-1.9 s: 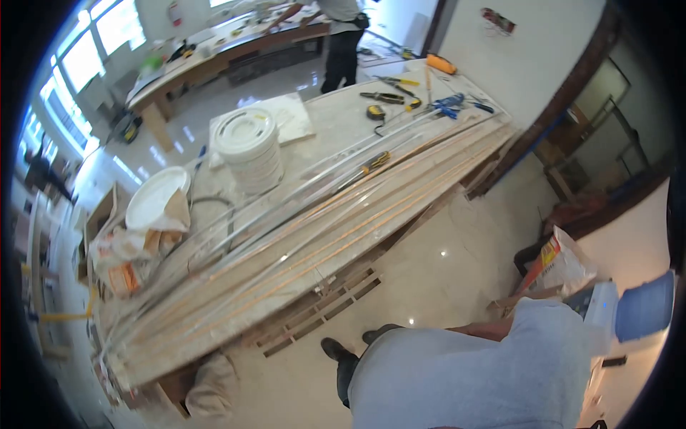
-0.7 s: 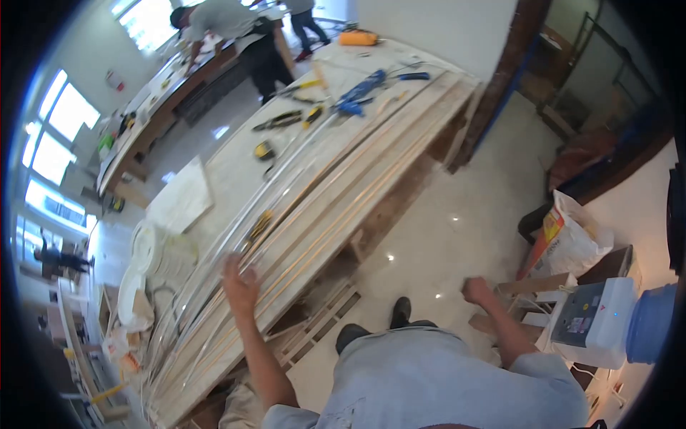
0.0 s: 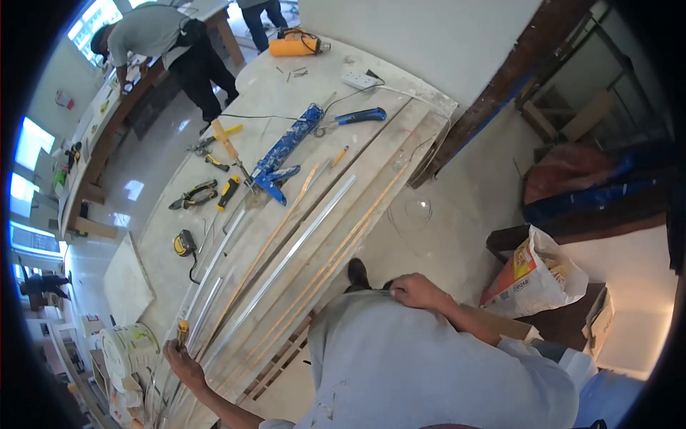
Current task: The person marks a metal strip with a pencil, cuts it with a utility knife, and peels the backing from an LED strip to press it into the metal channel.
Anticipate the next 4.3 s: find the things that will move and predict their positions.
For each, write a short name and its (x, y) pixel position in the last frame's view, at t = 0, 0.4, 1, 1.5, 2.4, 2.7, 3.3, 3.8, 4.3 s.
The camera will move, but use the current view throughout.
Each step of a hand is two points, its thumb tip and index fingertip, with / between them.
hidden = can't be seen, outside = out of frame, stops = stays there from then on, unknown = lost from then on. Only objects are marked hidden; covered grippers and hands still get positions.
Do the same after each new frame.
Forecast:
large black and yellow screwdriver: (181, 337) (341, 239) (419, 139) (407, 136) (398, 158) (396, 156) (390, 155) (385, 156) (373, 164)
aluminium channel with LED strip: (281, 269) (281, 269) (263, 286) (270, 297) (289, 246) (287, 238) (286, 235) (286, 237) (284, 245)
left hand: (184, 348)/(176, 336) (328, 250)/(326, 228) (341, 206)/(330, 199) (351, 200)/(340, 194) (361, 178)/(354, 171) (357, 171)/(352, 166) (357, 171)/(351, 165) (358, 172)/(352, 167) (356, 176)/(350, 173)
right hand: (392, 291)/(392, 290) (361, 240)/(340, 211) (410, 142)/(406, 142) (397, 137)/(393, 142) (411, 152)/(384, 151) (409, 149)/(380, 151) (401, 146)/(373, 151) (397, 142)/(373, 152) (392, 146)/(368, 157)

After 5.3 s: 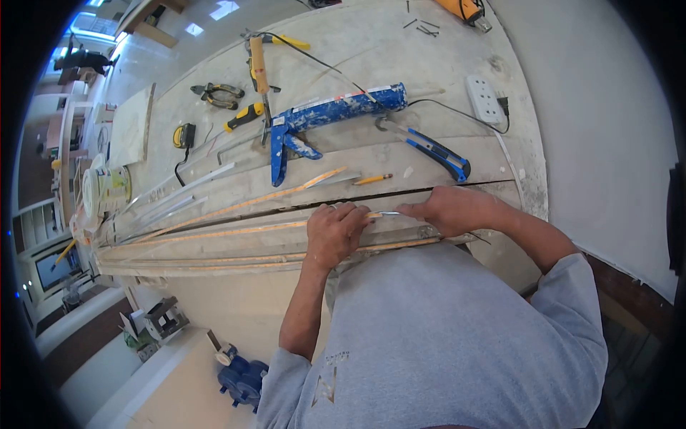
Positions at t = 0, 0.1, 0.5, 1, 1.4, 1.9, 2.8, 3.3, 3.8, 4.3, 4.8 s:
large black and yellow screwdriver: (397, 213) (396, 214) (395, 212) (391, 211) (391, 212) (399, 213) (414, 208) (395, 223) (395, 216) (395, 204) (411, 223)
right hand: (437, 222)/(399, 206) (439, 218)/(399, 204) (437, 216)/(397, 204) (434, 214)/(395, 205) (434, 216)/(395, 202) (423, 210)/(393, 205) (417, 224)/(406, 206) (388, 229)/(395, 224) (385, 219)/(395, 217) (397, 217)/(405, 214) (417, 228)/(426, 223)

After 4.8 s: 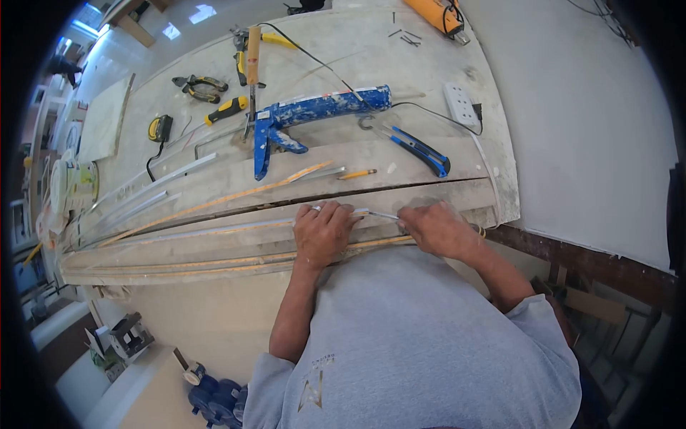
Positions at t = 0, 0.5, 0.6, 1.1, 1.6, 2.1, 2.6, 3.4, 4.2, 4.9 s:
right hand: (403, 221)/(410, 217) (405, 221)/(413, 215) (406, 221)/(413, 215) (407, 211)/(412, 206) (400, 210)/(406, 213) (401, 212)/(410, 220) (396, 211)/(407, 221) (395, 204)/(412, 208) (401, 210)/(411, 203) (399, 209)/(403, 204)

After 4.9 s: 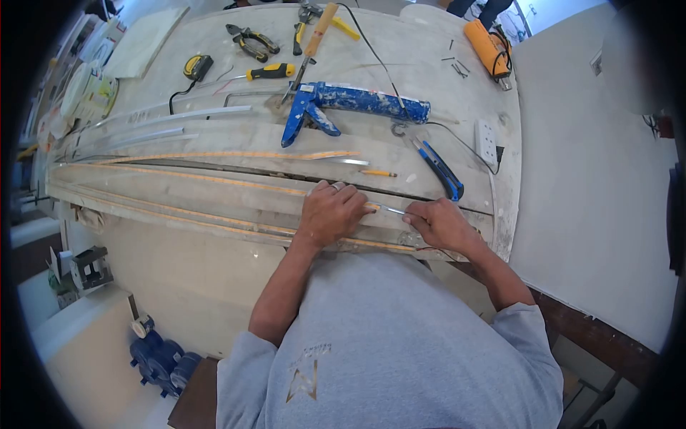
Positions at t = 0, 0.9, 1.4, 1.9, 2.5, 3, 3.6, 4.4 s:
large black and yellow screwdriver: (402, 213) (405, 201) (394, 219) (392, 207) (376, 209) (386, 193) (392, 223) (407, 217)
right hand: (408, 218)/(412, 214) (393, 213)/(395, 208) (384, 213)/(389, 211) (383, 214)/(389, 211) (378, 211)/(382, 203) (380, 204)/(387, 198) (382, 217)/(384, 210) (409, 215)/(420, 219)

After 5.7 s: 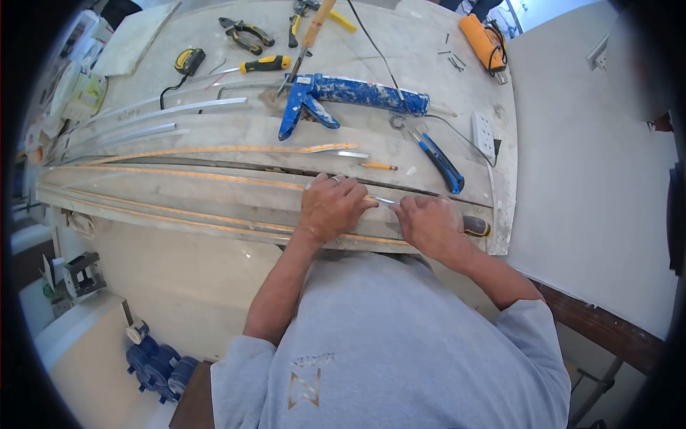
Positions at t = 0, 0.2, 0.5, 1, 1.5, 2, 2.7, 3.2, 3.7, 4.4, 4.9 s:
large black and yellow screwdriver: (394, 204) (391, 202) (392, 203) (391, 201) (391, 199) (399, 202) (399, 204) (388, 202) (398, 204) (390, 201) (405, 193)
right hand: (393, 207)/(409, 211) (393, 204)/(410, 209) (389, 205)/(405, 209) (389, 203)/(407, 204) (391, 202)/(406, 203) (398, 208)/(413, 211) (394, 206)/(411, 209) (380, 204)/(397, 206) (400, 206)/(420, 212) (392, 201)/(409, 207) (392, 200)/(400, 195)

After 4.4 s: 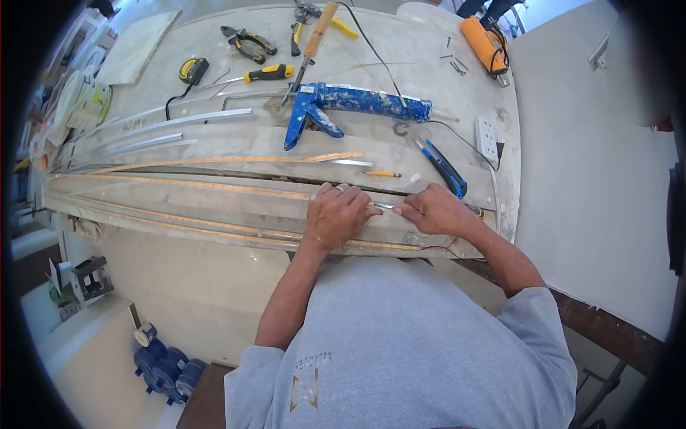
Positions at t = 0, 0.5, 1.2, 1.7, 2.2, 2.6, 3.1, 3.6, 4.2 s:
large black and yellow screwdriver: (394, 208) (409, 200) (378, 224) (380, 204) (393, 195) (429, 232) (407, 212) (400, 207) (396, 206)
left hand: (373, 208)/(362, 203) (378, 207)/(363, 205) (371, 208)/(363, 201) (371, 206)/(361, 203) (373, 209)/(373, 198) (361, 203)/(374, 199) (363, 205)/(372, 192) (364, 204)/(367, 180) (365, 200)/(360, 190)
right hand: (396, 208)/(413, 213) (396, 207)/(403, 202) (381, 219)/(386, 213) (381, 211)/(389, 202) (382, 203)/(395, 203) (410, 199)/(405, 208) (407, 217)/(407, 204) stops

